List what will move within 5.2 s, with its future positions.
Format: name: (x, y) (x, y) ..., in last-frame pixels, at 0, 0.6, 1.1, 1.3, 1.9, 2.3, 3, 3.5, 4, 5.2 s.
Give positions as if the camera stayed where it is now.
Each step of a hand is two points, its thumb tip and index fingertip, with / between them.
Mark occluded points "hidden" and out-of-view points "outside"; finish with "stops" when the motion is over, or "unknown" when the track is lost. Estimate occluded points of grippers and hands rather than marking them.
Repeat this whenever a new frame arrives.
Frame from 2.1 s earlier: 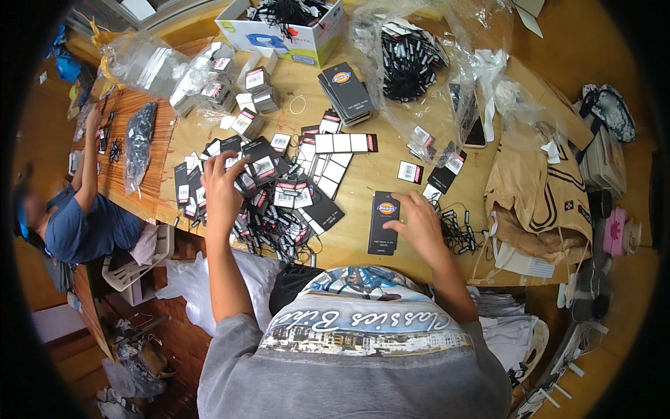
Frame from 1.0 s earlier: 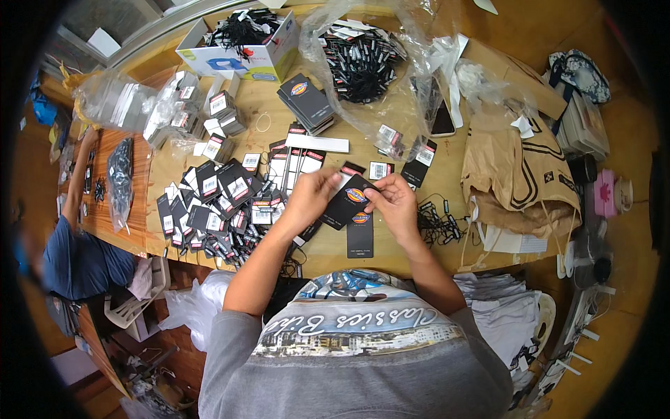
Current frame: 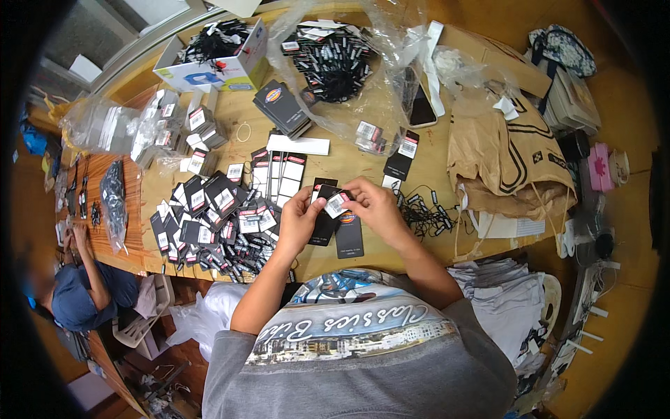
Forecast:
black Dickies logo hang tag: (325, 221) (324, 228) (329, 232) (335, 231) (349, 247) (322, 237) (327, 241) (328, 221) (324, 218) (336, 214)
long black tag with white panels: (318, 201) (314, 210) (319, 211) (325, 213) (319, 217) (315, 220) (318, 222) (308, 207) (311, 207) (323, 216)
small barcode tag with red stripe: (337, 204) (331, 211) (337, 214) (342, 219) (366, 241) (335, 225) (338, 229) (328, 202) (337, 205) (337, 221)
black string tag fastener: hidden (413, 198) (434, 198) (429, 190) (393, 213) (415, 202) (416, 171) (357, 197) (357, 197) (353, 212)
left hand: (323, 201)/(324, 190) (324, 209)/(324, 198) (328, 213)/(327, 203) (335, 218)/(336, 205) (363, 235)/(370, 221) (328, 222)/(333, 212) (332, 224)/(336, 217) (319, 203)/(312, 193) (326, 210)/(318, 195) (328, 225)/(328, 203)
right hand: (347, 203)/(348, 188) (421, 188)/(419, 185) (437, 189)/(440, 187) (426, 189)/(430, 186) (385, 222)/(388, 204) (410, 202)/(409, 197) (443, 162)/(437, 164) (359, 199)/(356, 192) (355, 201)/(359, 196) (353, 216)/(358, 211)

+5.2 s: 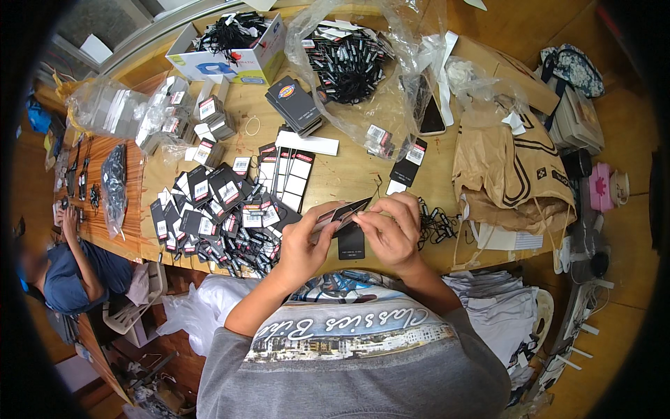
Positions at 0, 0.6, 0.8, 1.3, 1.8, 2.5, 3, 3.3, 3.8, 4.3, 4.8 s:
black Dickies logo hang tag: (343, 215) (353, 209) (352, 223) (349, 214) (351, 217) (339, 223) (339, 224) (329, 245) (327, 245) (325, 244) (342, 220)
long black tag with white panels: (330, 216) (335, 211) (338, 211) (338, 216) (333, 228) (327, 243) (317, 248) (308, 256) (300, 261) (303, 248) (309, 221)
small barcode tag with red stripe: (344, 221) (351, 226) (355, 219) (350, 216) hidden hidden hidden hidden (333, 232) (328, 228) (347, 216)
black string tag fastener: (360, 214) (366, 200) (365, 200) (360, 210) (362, 211) (344, 224) (346, 221) (347, 221) (347, 221) (340, 216) (357, 216)
left hand: (334, 225)/(336, 203) (336, 231)/(349, 209) (333, 218)/(343, 201) (335, 222)/(341, 205) (331, 227)/(346, 208) (337, 228)/(337, 218) (340, 220)/(338, 218) (338, 226)/(343, 225) (333, 222)/(338, 222) (304, 198)/(299, 200) (309, 207)/(306, 207)
right hand: (360, 218)/(366, 213) (356, 215)/(368, 211) (362, 207)/(373, 205) (354, 216)/(367, 215) (354, 223)/(360, 222) (343, 226)/(351, 224) (343, 227)/(353, 218) (340, 238)/(343, 224) (344, 223)/(358, 207) (338, 229)/(335, 215) (364, 220)/(359, 208)

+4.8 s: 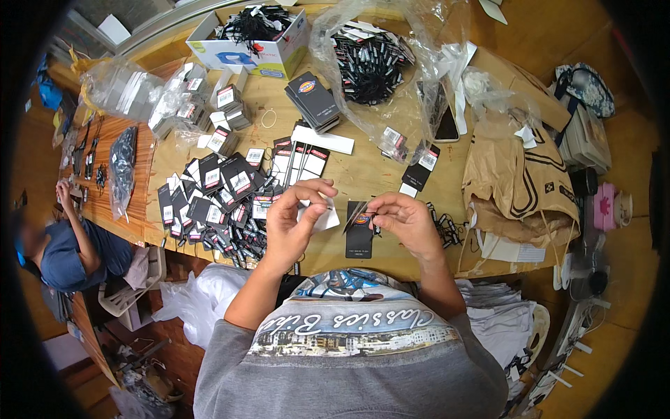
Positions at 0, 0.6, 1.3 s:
long black tag with white panels: (322, 216) (343, 244) (332, 227)
left hand: (324, 202)/(321, 201) (351, 216)/(348, 202) (355, 220)/(341, 206)

